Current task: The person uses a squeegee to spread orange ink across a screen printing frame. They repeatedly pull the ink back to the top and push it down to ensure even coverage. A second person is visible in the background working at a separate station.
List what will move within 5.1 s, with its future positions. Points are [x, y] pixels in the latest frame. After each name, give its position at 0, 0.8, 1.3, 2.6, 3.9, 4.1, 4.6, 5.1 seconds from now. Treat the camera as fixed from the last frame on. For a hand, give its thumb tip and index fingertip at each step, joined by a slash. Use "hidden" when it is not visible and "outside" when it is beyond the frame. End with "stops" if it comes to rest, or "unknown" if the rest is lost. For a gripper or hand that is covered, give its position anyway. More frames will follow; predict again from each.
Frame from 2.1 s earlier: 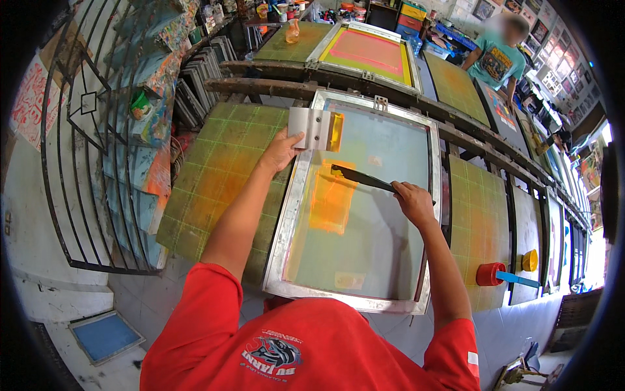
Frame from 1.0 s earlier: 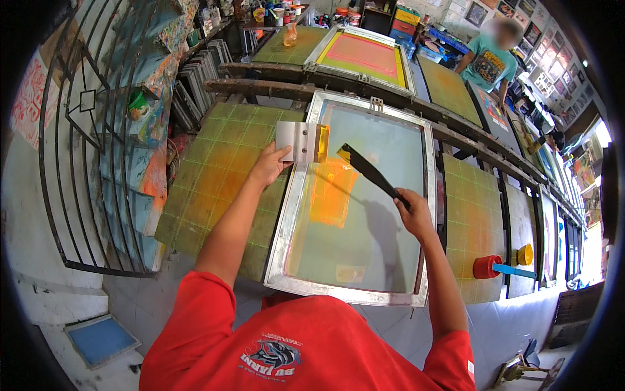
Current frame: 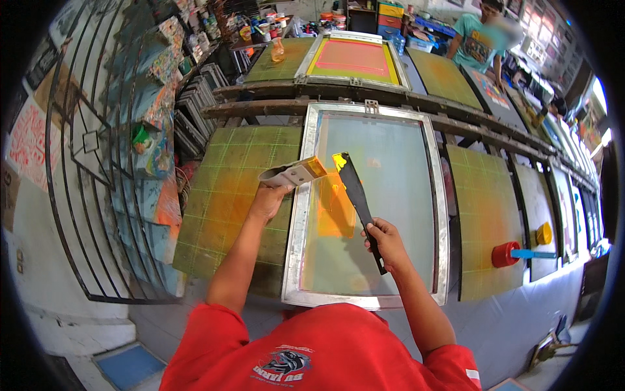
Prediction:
metal-handled squeegee: [295, 173] [277, 183] [276, 182] [254, 212] [252, 220] [253, 221] [248, 221] [246, 220]
black ink spatula: [362, 210] [337, 228] [358, 225] [373, 217] [373, 244] [365, 237] [367, 261] [380, 252]
left hand: [287, 187]/[287, 171] [278, 195]/[271, 179] [278, 192]/[272, 179] [253, 220]/[243, 209] [252, 227]/[242, 215] [252, 228]/[243, 215] [249, 229]/[239, 216] [248, 230]/[237, 217]
right hand: [368, 224]/[364, 226] [341, 243]/[334, 247] [364, 243]/[357, 244] [387, 236]/[380, 217] [391, 269]/[382, 251] [382, 259]/[373, 241] [386, 280]/[375, 264] [389, 266]/[383, 256]

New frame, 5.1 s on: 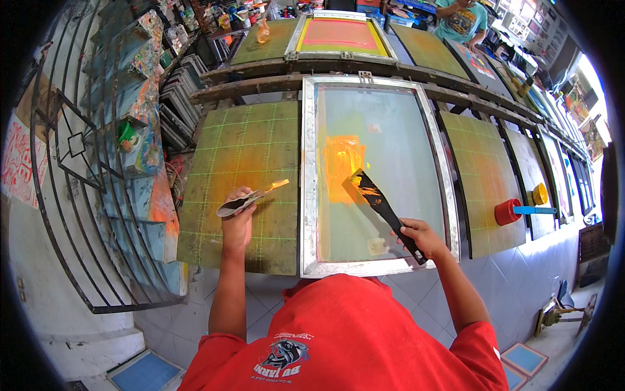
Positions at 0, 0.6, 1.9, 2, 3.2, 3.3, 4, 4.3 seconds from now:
metal-handled squeegee: [251, 198] [259, 202] [346, 161] [346, 169] [347, 159] [347, 153] [344, 155] [341, 203]
black ink spatula: [390, 217] [372, 228] [419, 233] stops
left hand: [254, 209]/[242, 196] [261, 212]/[252, 199] [333, 161]/[338, 158] [332, 171]/[338, 167] [332, 163]/[340, 156] [332, 156]/[338, 152] [330, 160]/[337, 151] [326, 209]/[338, 196]
right hand: [400, 229]/[392, 220] [393, 246]/[383, 230] [418, 253]/[416, 242] stops

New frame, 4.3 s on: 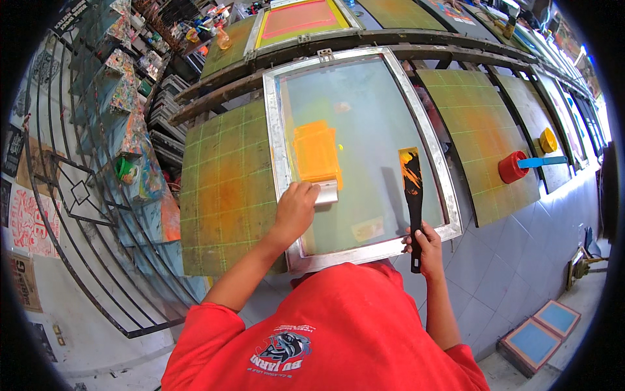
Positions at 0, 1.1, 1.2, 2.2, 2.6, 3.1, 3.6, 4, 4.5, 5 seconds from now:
metal-handled squeegee: [321, 192] [276, 136] [277, 138] [260, 148] [267, 160] [266, 168] [268, 174] [267, 177] [268, 176] [270, 172]
black ink spatula: [414, 209] [418, 207] [420, 209] [560, 210] [557, 176] [551, 161] [550, 157] [548, 157] [545, 162] [548, 166]
left hand: [308, 201]/[316, 186] [275, 143]/[274, 136] [274, 143]/[273, 138] [260, 154]/[256, 151] [265, 166]/[259, 163] [264, 173]/[258, 172] [267, 179]/[263, 177] [265, 182]/[261, 180] [266, 183]/[260, 180] [270, 179]/[264, 176]
right hand: [416, 230]/[411, 220] [420, 228]/[416, 215] [421, 230]/[417, 217] [558, 218]/[557, 213] [557, 179]/[555, 177] [552, 166]/[553, 161] [551, 162]/[551, 160] [548, 161]/[550, 158] [546, 163]/[546, 159] [548, 170]/[549, 166]

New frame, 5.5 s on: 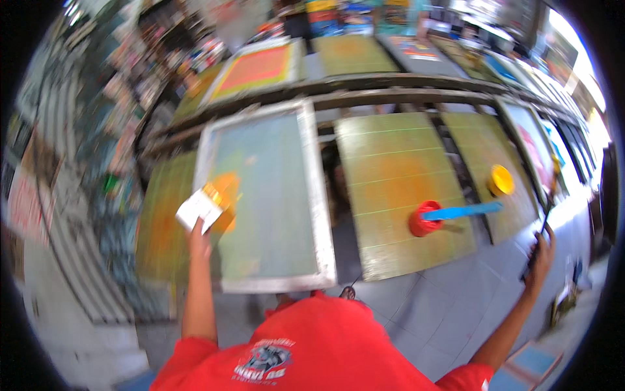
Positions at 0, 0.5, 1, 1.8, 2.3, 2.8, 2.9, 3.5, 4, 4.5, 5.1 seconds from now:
metal-handled squeegee: [201, 207] [196, 216] [196, 215] [222, 182] [237, 187] [236, 182] [236, 185] [233, 184] [226, 181] [233, 198] [235, 183]
black ink spatula: [542, 230] [335, 209] [233, 198] [255, 207] [260, 225] [263, 229] [266, 231] [272, 245] [273, 247] stops
left hand: [199, 216]/[196, 211] [197, 222]/[195, 217] [196, 222]/[196, 218] [218, 192]/[219, 183] [228, 192]/[232, 186] [228, 188]/[231, 184] [227, 189]/[230, 185] [223, 187]/[228, 181] [218, 184]/[221, 180] [222, 201]/[226, 198] [225, 188]/[230, 183]
right hand: [539, 235]/[544, 226] [379, 236]/[381, 211] [271, 206]/[261, 197] [288, 232]/[290, 219] [288, 256]/[293, 242] [288, 260]/[295, 246] [291, 261]/[297, 247] [293, 269]/[300, 255] stops

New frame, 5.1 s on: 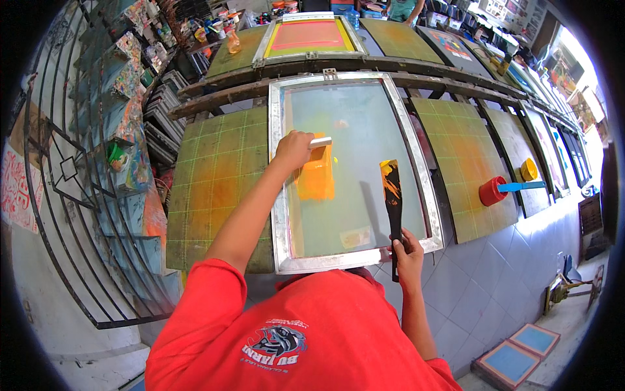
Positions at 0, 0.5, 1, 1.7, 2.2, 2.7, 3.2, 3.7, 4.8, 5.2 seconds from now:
metal-handled squeegee: [317, 146] [315, 171] [302, 170] [278, 172] [271, 173] [274, 174] [279, 172] [289, 170] [311, 142] [315, 171]
black ink spatula: [394, 217] [421, 221] [544, 237] [536, 188] [531, 187] [531, 190] [532, 197] stops
left hand: [304, 151]/[310, 145] [301, 174]/[308, 167] [290, 174]/[295, 164] [265, 176]/[268, 168] [257, 177]/[261, 170] [262, 178]/[265, 170] [265, 178]/[266, 166] [279, 174]/[281, 167] [299, 221]/[280, 197] [302, 234]/[286, 213]
right hand: [395, 242]/[399, 227] [416, 245]/[419, 231] [530, 246]/[534, 243] [525, 202]/[533, 195] [520, 199]/[530, 193] [519, 202]/[535, 196] [527, 211]/[539, 214] [499, 245]/[513, 241] [323, 140]/[319, 137] [328, 171]/[325, 169]

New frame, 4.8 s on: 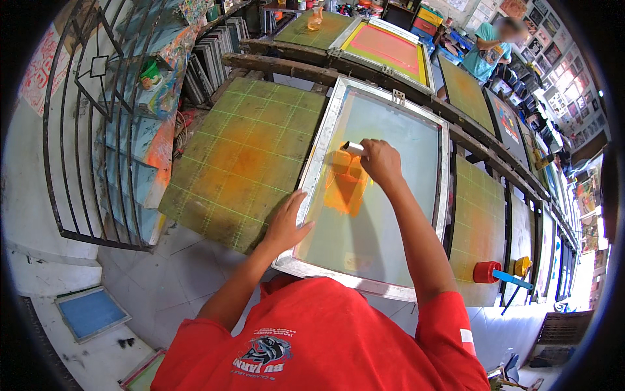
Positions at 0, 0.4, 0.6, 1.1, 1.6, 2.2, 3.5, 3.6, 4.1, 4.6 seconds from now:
metal-handled squeegee: [355, 153] [347, 182] [347, 194] [347, 201] [348, 199] [359, 146] [351, 196] [357, 162] [351, 179] [353, 183]
left hand: [312, 223]/[304, 192] [308, 235]/[302, 210] [309, 236]/[303, 210] [309, 233]/[302, 210] [308, 232]/[303, 211] stops
right hand: [368, 157]/[365, 152] [359, 188]/[356, 184] [350, 200]/[350, 198] [351, 206]/[351, 206] [354, 204]/[354, 202] [368, 149]/[366, 141] [361, 200]/[358, 188] [367, 169]/[365, 157] [362, 183]/[357, 176] [364, 191]/[360, 179]

